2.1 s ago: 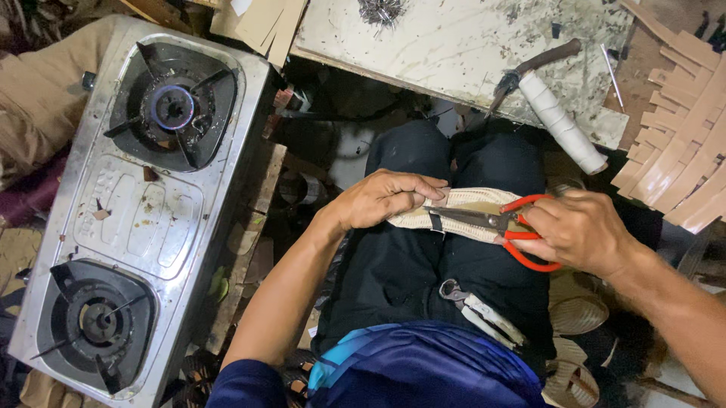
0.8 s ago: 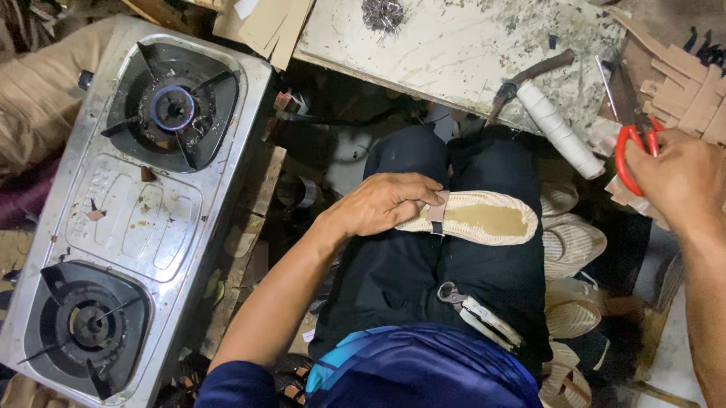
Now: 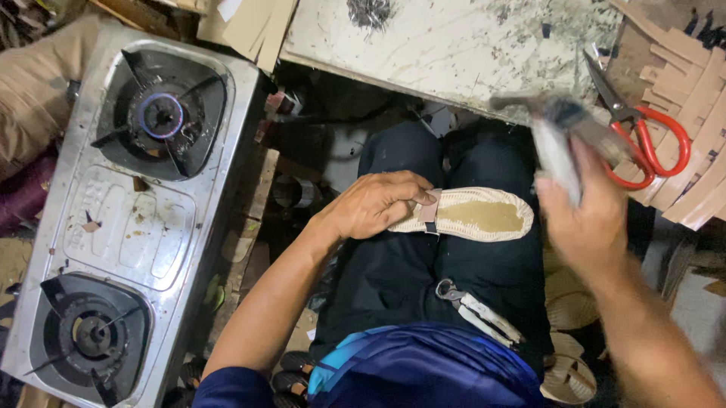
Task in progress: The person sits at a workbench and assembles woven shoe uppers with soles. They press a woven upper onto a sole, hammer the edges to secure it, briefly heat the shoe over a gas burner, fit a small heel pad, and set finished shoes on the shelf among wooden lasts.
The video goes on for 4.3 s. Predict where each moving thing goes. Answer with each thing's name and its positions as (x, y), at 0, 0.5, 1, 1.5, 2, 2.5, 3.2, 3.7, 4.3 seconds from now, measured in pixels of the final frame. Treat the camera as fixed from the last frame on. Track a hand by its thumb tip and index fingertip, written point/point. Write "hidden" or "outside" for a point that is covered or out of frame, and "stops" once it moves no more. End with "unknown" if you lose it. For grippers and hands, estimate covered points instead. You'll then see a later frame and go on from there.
hammer with white handle: (554, 147) (482, 262) (485, 259) (477, 251) outside (569, 324) (692, 367) (504, 255) (490, 224)
woven shoe with strap on a last: (463, 214) (463, 214) (459, 210) (462, 209) (462, 193) (463, 187) (461, 195) (458, 203) (442, 197)
left hand: (405, 207)/(427, 201) (409, 206)/(432, 201) (414, 215)/(415, 184) (410, 218)/(415, 179) (417, 208)/(413, 161) (417, 208)/(410, 161) (415, 218)/(410, 171) (399, 219)/(404, 190) (265, 44)/(263, 48)
right hand: (551, 188)/(575, 151) (476, 285)/(480, 264) (476, 278)/(480, 255) (468, 275)/(480, 260) (582, 356)/(566, 319) (484, 295)/(490, 278) (578, 330)/(569, 300) (482, 269)/(500, 246) (476, 247)/(487, 229)

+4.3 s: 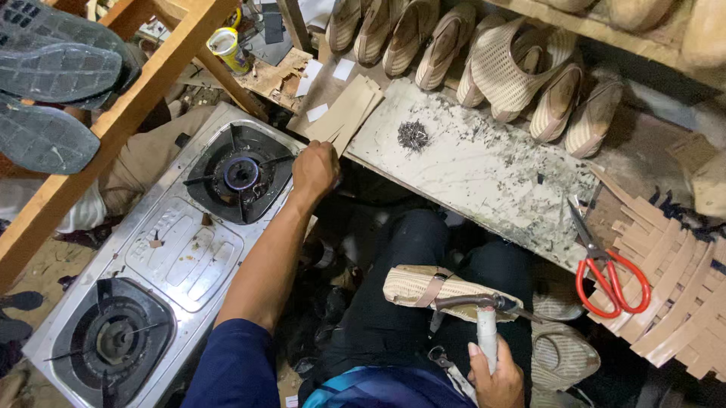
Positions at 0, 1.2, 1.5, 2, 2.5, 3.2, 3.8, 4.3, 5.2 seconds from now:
hammer with white handle: (487, 329) (489, 320) (516, 326) (516, 333) (554, 295) (539, 288) (534, 294) outside (589, 403)
tan cardboard strip: (346, 127) (232, 175) (399, 284) (438, 357) (465, 292) stops
left hand: (334, 149)/(332, 151) (221, 202)/(214, 198) (337, 296)/(341, 291) (383, 350)/(387, 348) (407, 281)/(416, 260) (425, 277)/(424, 253) (424, 278)/(422, 260) stops
right hand: (472, 348)/(484, 334) (475, 338)/(481, 332) (489, 344)/(502, 331) (492, 361)/(511, 345) (528, 317)/(542, 304) (514, 305)/(527, 296) (508, 312)/(524, 303) outside/(551, 407) (530, 382)/(556, 375)

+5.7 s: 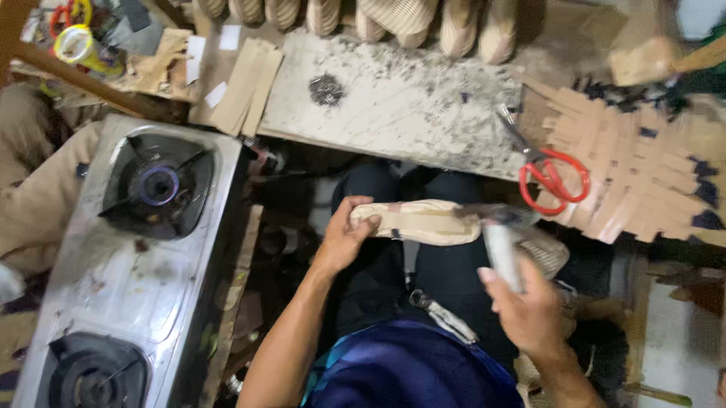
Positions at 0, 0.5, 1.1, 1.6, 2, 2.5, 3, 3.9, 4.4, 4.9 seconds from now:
hammer with white handle: (500, 247) (424, 235) (493, 139) (487, 159) stops
woven shoe with strap on a last: (415, 222) (417, 219) (419, 222) (416, 232) (423, 270) (464, 225) (574, 52) (557, 38) stops
tan cardboard strip: (420, 222) (439, 220) (425, 223) (420, 234) hidden hidden hidden hidden hidden hidden
wooden shoe last: (641, 59) (641, 59) (641, 59) (641, 59) (641, 59) (641, 59) (641, 59) (662, 40) (639, 41) (482, 184)
left hand: (375, 218)/(371, 202) (357, 206)/(368, 203) (364, 212)/(372, 207) (360, 210)/(373, 214) (395, 290)/(404, 259) (435, 310)/(430, 246) (393, 240)/(401, 222) (392, 242)/(400, 229) (388, 242)/(395, 229) (416, 264)/(412, 230)
right hand: (489, 276)/(502, 260) (414, 260)/(425, 239) (489, 168)/(508, 134) (462, 260)/(468, 243) (418, 295)/(414, 278) (439, 276)/(481, 230) (557, 77)/(590, 40) (625, 63)/(643, 30) (595, 65)/(638, 40) (472, 234)/(502, 181)

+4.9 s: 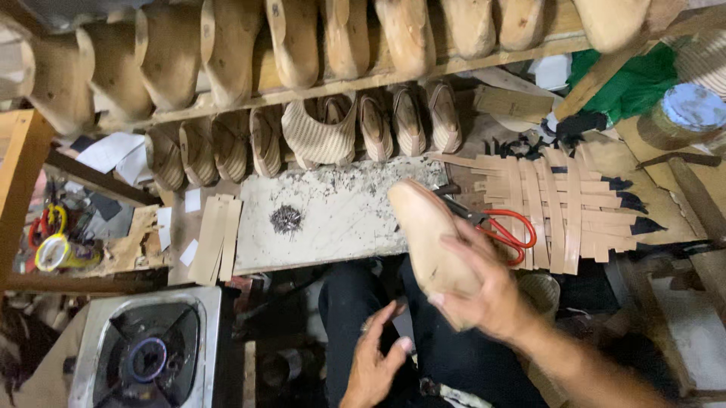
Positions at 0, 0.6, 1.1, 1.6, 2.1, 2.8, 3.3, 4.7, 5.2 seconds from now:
wooden shoe last: (433, 249) (215, 287) (107, 304) (108, 383) (296, 322) (401, 359) (398, 346) (410, 312) (407, 294)
loose woven shoe upper: (319, 134) (319, 134) (319, 134) (319, 134) (319, 134) (319, 134) (319, 134) (327, 104) (320, 342)
left hand: (407, 341)/(393, 308) (238, 324)/(215, 313) (124, 311)/(92, 309) outside/(91, 400) (296, 373)/(279, 352) (386, 388)/(372, 336) (371, 370)/(361, 330) (392, 340)/(378, 299) (382, 312)/(330, 287)
right hand: (440, 298)/(446, 243) (423, 322)/(417, 301) (422, 323)/(417, 307) (420, 325)/(414, 308) (375, 388)/(373, 331) (409, 391)/(407, 348) (592, 386)/(602, 364) (343, 162)/(335, 121) (372, 375)/(345, 335)

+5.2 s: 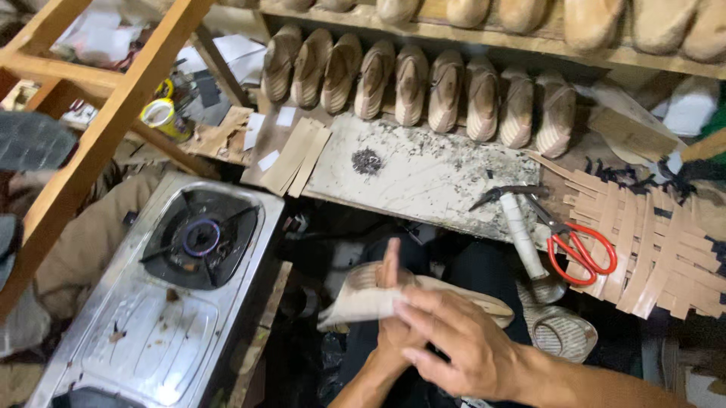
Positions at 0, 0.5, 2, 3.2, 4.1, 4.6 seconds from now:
wooden shoe last: (465, 300) (465, 300) (465, 300) (436, 331) (440, 385) (450, 406)
loose woven shoe upper: (372, 297) (329, 308) (367, 305) (423, 328) outside (450, 373)
left hand: (433, 297)/(391, 252) (321, 300)/(348, 264) (310, 314)/(322, 304) (362, 305)/(358, 309) (406, 367)/(410, 366) (452, 402)/(459, 343)
right hand: (413, 349)/(407, 299) (414, 352)/(401, 326) (444, 345)/(441, 326) (492, 360)/(499, 336) outside/(525, 405) (442, 403)/(456, 330)

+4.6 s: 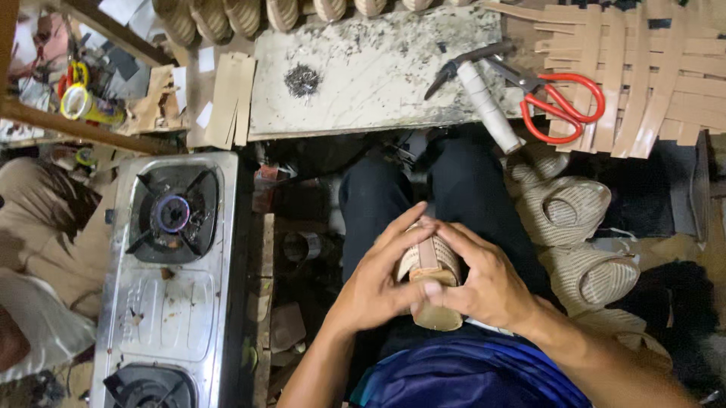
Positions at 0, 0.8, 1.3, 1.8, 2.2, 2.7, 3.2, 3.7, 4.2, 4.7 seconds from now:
wooden shoe last: (433, 292) (432, 295) (441, 293) (445, 292) (453, 305) (454, 286) (444, 277) (464, 310) (468, 246) (442, 244)
loose woven shoe upper: (429, 261) (437, 263) (447, 272) (453, 273) (457, 306) (457, 283) (450, 300) (483, 344) (431, 216) (420, 231)
left hand: (431, 288)/(430, 229) (444, 286)/(448, 237) (451, 295)/(460, 248) (452, 294)/(467, 251) (465, 346)/(472, 297) (458, 309)/(468, 264) (438, 317)/(446, 242) (467, 344)/(473, 303) (468, 279)/(465, 243) (370, 243)/(343, 220)
right hand: (429, 292)/(431, 217) (446, 298)/(444, 222) (479, 279)/(462, 238) (475, 289)/(465, 243) (489, 345)/(469, 283) (474, 302)/(478, 258) (481, 322)/(479, 273) (518, 357)/(515, 320) (508, 279)/(513, 243) (499, 269)/(498, 245)

